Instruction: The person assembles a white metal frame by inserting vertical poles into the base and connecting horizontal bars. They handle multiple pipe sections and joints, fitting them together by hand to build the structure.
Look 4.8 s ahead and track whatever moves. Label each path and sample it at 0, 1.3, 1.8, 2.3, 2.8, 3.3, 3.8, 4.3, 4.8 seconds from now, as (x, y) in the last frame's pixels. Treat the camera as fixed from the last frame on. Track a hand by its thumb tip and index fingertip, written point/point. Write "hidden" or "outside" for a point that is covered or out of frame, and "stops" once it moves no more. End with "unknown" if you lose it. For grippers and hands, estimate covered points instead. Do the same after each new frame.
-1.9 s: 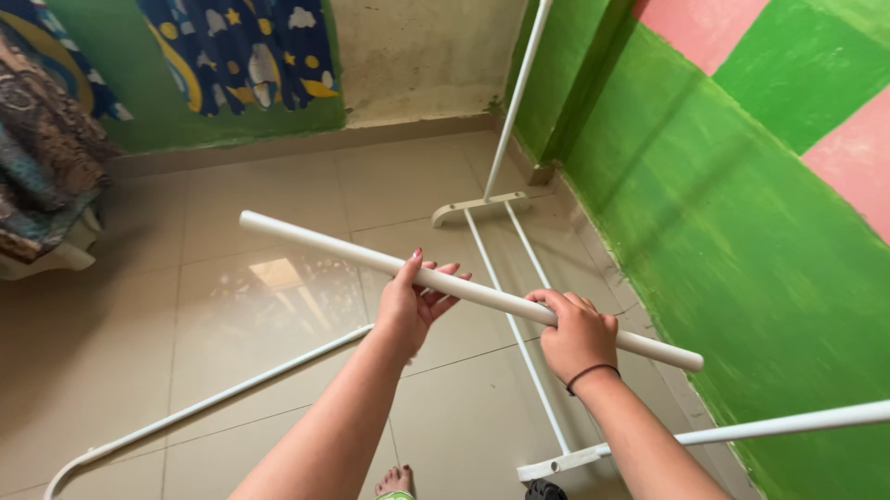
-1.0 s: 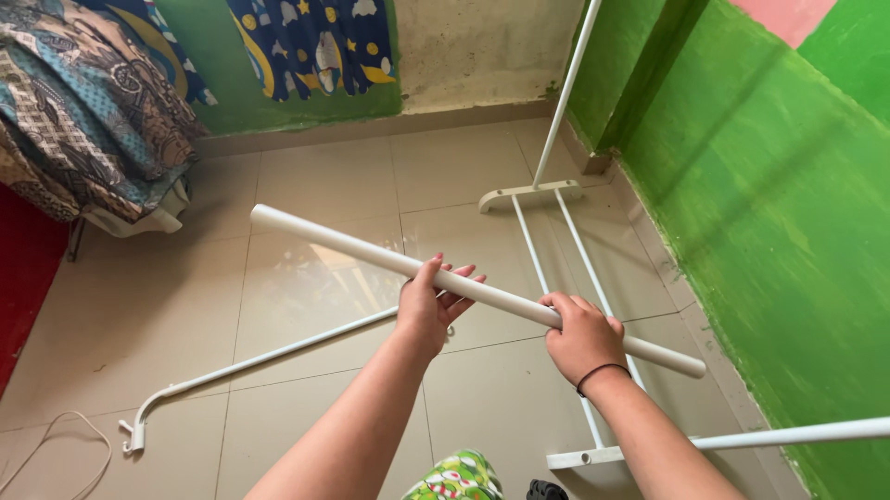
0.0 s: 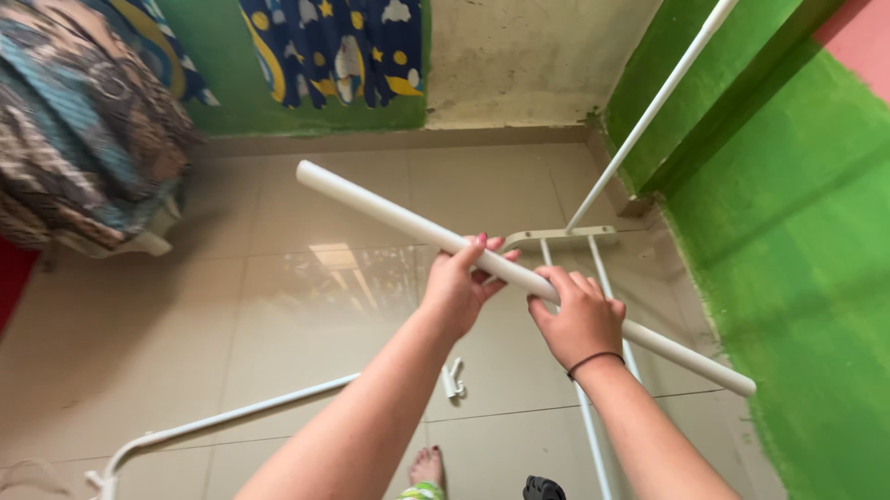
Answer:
straight white metal pole: (517, 275) outside outside outside outside outside outside outside outside
left hand: (478, 236)/(483, 238) outside/(632, 15) outside outside outside outside outside (718, 26)/(722, 18) (714, 28)/(710, 27)
right hand: (535, 303)/(538, 284) outside outside outside outside outside outside outside outside

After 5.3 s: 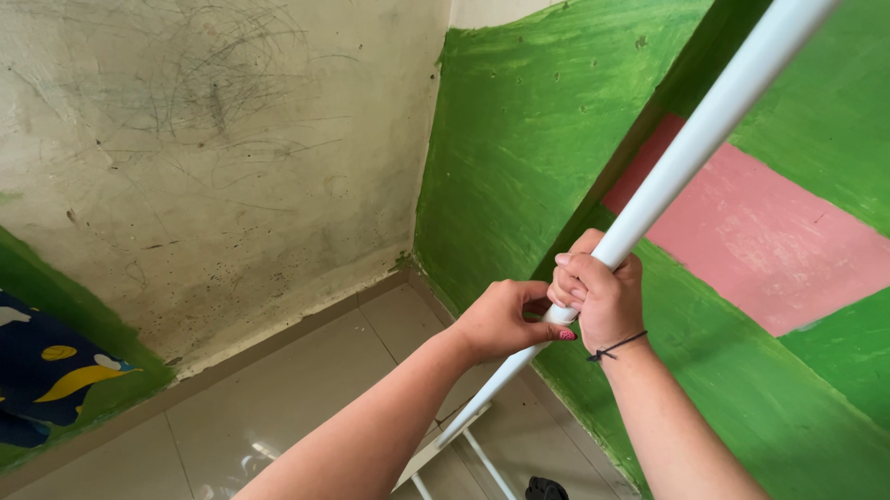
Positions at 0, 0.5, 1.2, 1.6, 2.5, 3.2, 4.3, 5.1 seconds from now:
straight white metal pole: (698, 139) (699, 160) (672, 166) (671, 169) (592, 177) (592, 177) hidden hidden
left hand: (567, 338)/(557, 313) (565, 332)/(556, 307) (592, 293)/(593, 239) (594, 293)/(594, 244) (608, 335)/(610, 274) outside/(852, 447) outside unknown
right hand: (566, 258)/(584, 277) (564, 253)/(575, 276) (582, 196)/(599, 234) (575, 205)/(589, 235) (617, 277)/(654, 243) outside outside unknown

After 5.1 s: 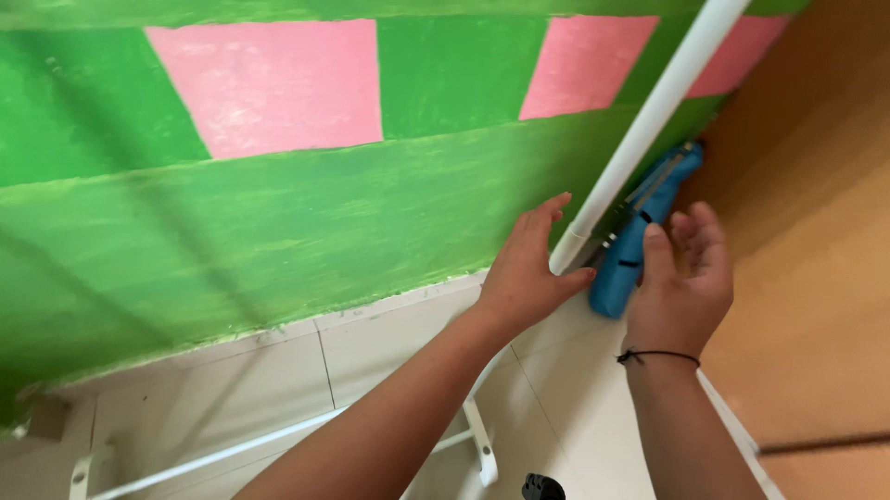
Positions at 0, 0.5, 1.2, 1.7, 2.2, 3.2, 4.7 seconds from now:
straight white metal pole: (656, 111) (626, 61) (608, 69) (607, 75) (580, 73) (624, 83) (596, 100)
left hand: (587, 279)/(561, 199) (565, 241)/(545, 223) (553, 255)/(541, 262) (556, 252)/(545, 258) (545, 249)/(537, 248) (565, 245)/(553, 243) (555, 250)/(545, 251)
right hand: (647, 237)/(687, 215) (560, 191)/(558, 181) (540, 205)/(553, 216) (541, 219)/(561, 224) (535, 207)/(545, 192) (572, 228)/(572, 217) (541, 220)/(554, 223)

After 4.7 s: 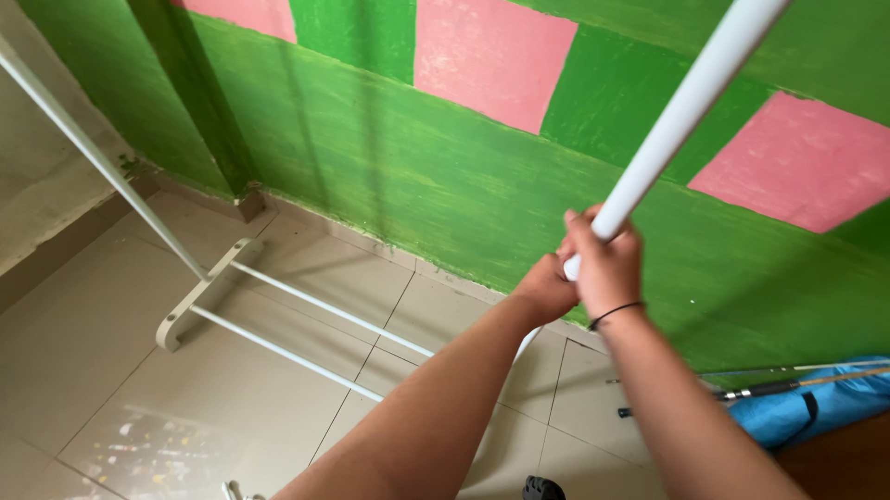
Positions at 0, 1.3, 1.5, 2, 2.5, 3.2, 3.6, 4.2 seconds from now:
straight white metal pole: (673, 125) (738, 114) (693, 111) (732, 108) (745, 111) (738, 103) (750, 109) (784, 38)
left hand: (597, 285)/(590, 283) (615, 293)/(601, 287) (607, 283)/(598, 286) (615, 287)/(605, 291) (621, 291)/(605, 293) (612, 288)/(603, 291) (623, 291)/(611, 291) (621, 289)/(606, 286)
right hand: (572, 224)/(583, 233) (585, 230)/(603, 238) (595, 199)/(612, 204) (615, 211)/(620, 211) (616, 197)/(628, 210) (604, 215)/(611, 226) (604, 220)/(620, 226) (674, 142)/(697, 132)

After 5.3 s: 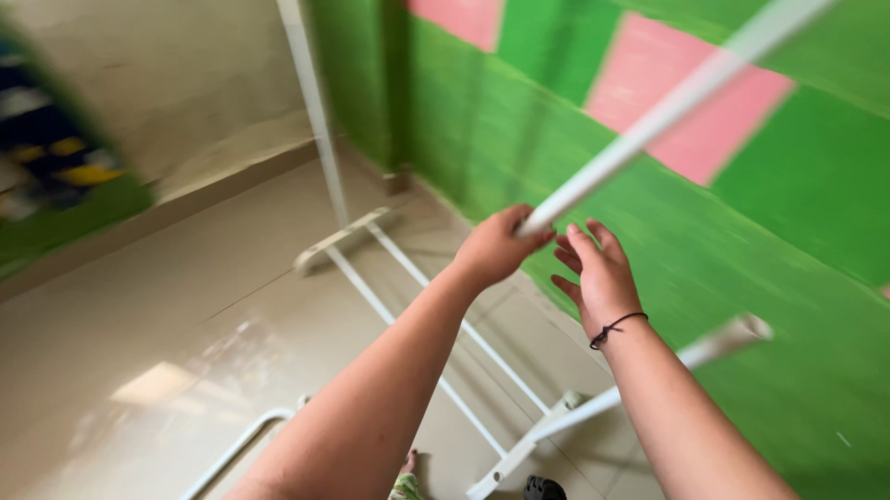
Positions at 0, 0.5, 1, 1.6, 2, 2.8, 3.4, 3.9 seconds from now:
straight white metal pole: (654, 125) (341, 237) (218, 246) (115, 330) (169, 426) (140, 485) (152, 493) (167, 493)
left hand: (553, 234)/(540, 221) (350, 285)/(343, 262) (248, 283)/(270, 263) (165, 353)/(147, 352) (179, 473)/(162, 468) (180, 472)/(171, 459) (184, 492)/(188, 475) (193, 492)/(199, 480)
right hand: (575, 230)/(584, 220) (427, 226)/(444, 220) (348, 260)/(332, 230) (245, 304)/(226, 296) (237, 392)/(217, 393) (202, 447)/(188, 444) (232, 441)/(206, 443) (243, 452)/(236, 447)

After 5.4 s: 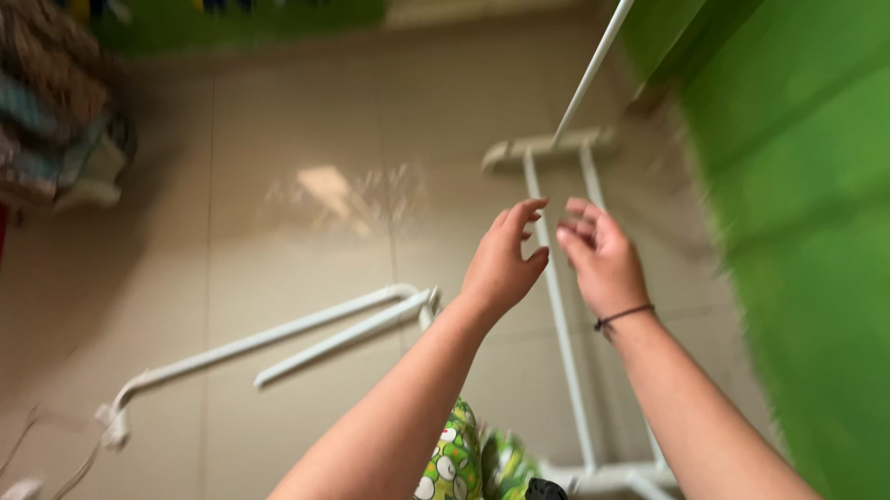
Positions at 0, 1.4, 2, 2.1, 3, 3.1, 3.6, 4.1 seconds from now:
left hand: (546, 255)/(543, 199) outside outside outside outside outside outside outside
right hand: (563, 235)/(569, 207) outside outside outside outside outside outside outside

